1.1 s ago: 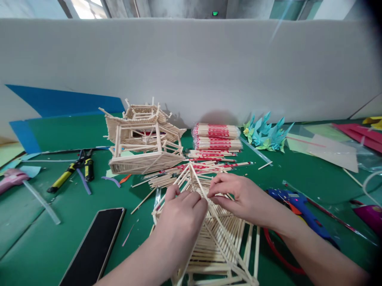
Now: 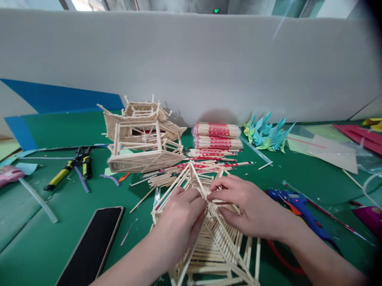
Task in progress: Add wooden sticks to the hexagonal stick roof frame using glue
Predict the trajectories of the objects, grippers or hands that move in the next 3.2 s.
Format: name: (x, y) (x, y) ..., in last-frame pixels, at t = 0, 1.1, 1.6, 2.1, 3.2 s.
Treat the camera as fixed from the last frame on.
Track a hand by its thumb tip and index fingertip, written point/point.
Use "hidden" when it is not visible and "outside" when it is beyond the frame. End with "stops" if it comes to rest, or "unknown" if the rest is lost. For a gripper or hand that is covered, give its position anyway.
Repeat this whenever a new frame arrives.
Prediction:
right hand: (222, 208)/(208, 205) (214, 204)/(209, 202) (214, 204)/(209, 203) (215, 207)/(206, 201) (223, 207)/(207, 195)

